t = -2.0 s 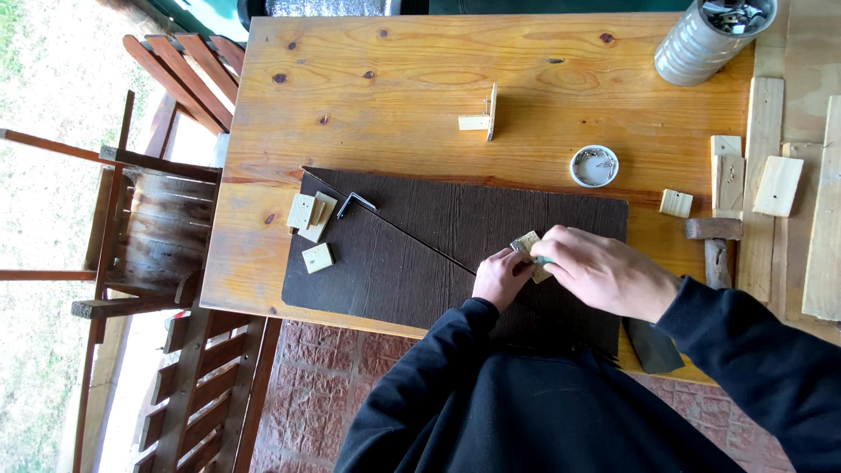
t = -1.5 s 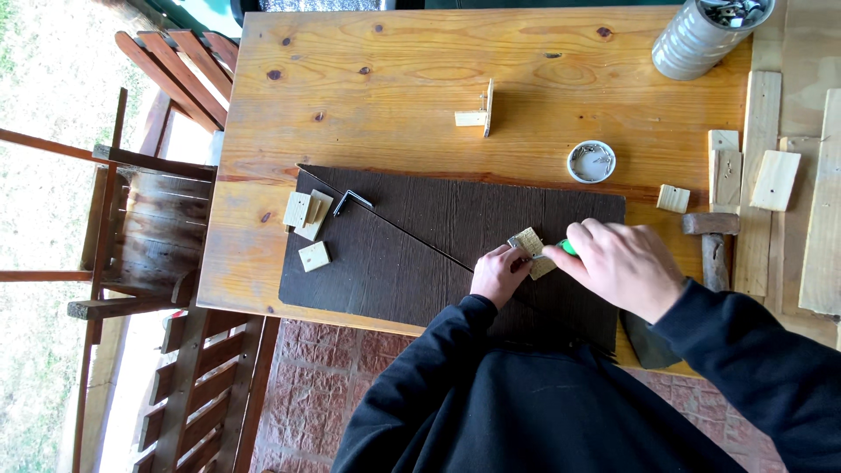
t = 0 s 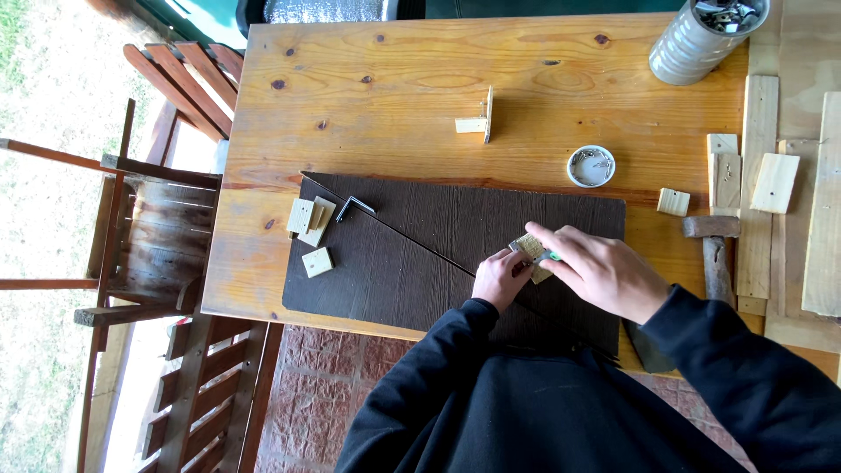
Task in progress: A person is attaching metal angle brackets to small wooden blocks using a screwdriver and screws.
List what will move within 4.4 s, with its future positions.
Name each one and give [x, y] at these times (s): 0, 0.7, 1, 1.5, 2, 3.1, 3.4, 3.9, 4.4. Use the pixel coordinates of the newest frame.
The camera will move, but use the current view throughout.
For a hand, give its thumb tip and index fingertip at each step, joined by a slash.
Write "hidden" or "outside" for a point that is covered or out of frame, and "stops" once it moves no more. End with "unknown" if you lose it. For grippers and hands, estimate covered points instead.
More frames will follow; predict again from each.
left hand: [532, 269]/[528, 262] [532, 270]/[528, 259] [542, 291]/[502, 223] [542, 282]/[510, 224] [544, 287]/[514, 224] [545, 285]/[519, 226] [545, 286]/[521, 234] stops
right hand: [551, 261]/[529, 225] [561, 256]/[546, 238] [557, 262]/[549, 259] [545, 257]/[546, 262] [563, 255]/[569, 253] [564, 256]/[560, 253] [568, 258]/[574, 263] [561, 259]/[557, 258] [559, 267]/[558, 262]

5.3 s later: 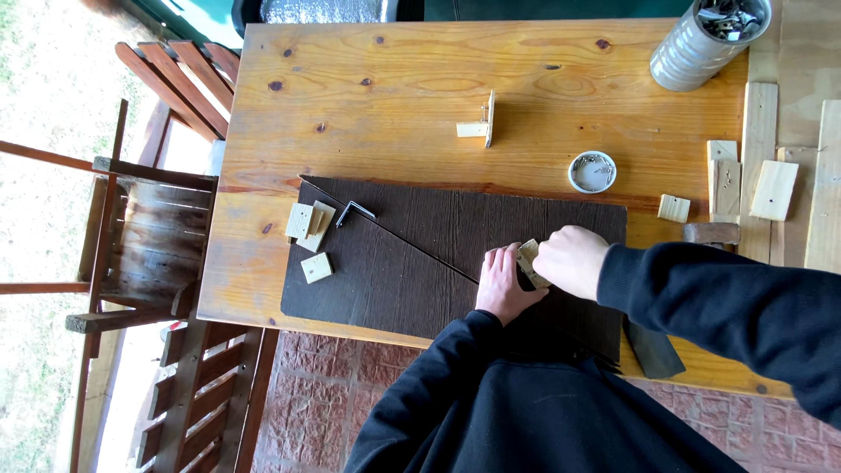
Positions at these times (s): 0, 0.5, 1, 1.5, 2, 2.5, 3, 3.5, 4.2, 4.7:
left hand: [542, 293]/[520, 241] [543, 294]/[520, 241] [541, 294]/[519, 242] [543, 294]/[519, 241] [543, 295]/[519, 241] [537, 274]/[529, 268] stops
right hand: [558, 265]/[557, 265] [563, 265]/[562, 263] [553, 266]/[551, 268] [550, 265]/[550, 267] [547, 256]/[550, 257] [563, 267]/[561, 262] [564, 274]/[568, 277] [559, 248]/[567, 255] [568, 270]/[566, 273] [552, 254]/[554, 259]

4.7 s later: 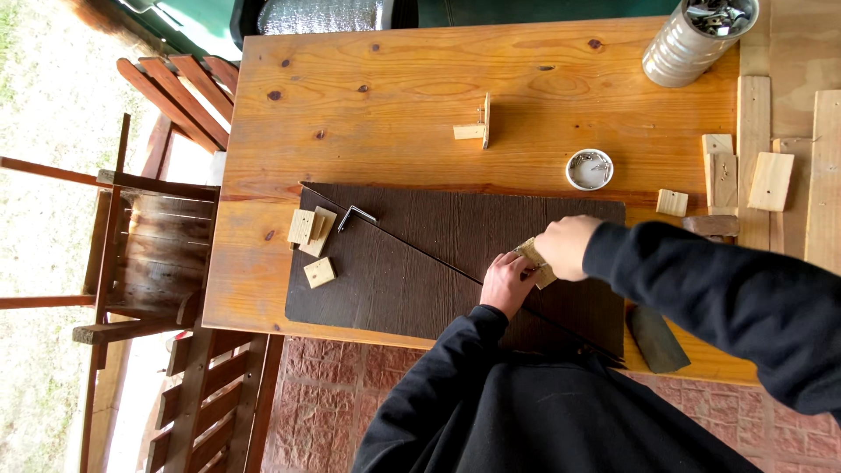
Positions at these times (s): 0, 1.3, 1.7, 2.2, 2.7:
left hand: [538, 273]/[530, 270] [536, 274]/[531, 267] [530, 282]/[512, 268] [520, 284]/[485, 236] [295, 276]/[288, 270]
right hand: [554, 251]/[556, 256] [556, 257]/[568, 263] [642, 267]/[639, 260] [648, 272]/[654, 261] [586, 270]/[583, 254]

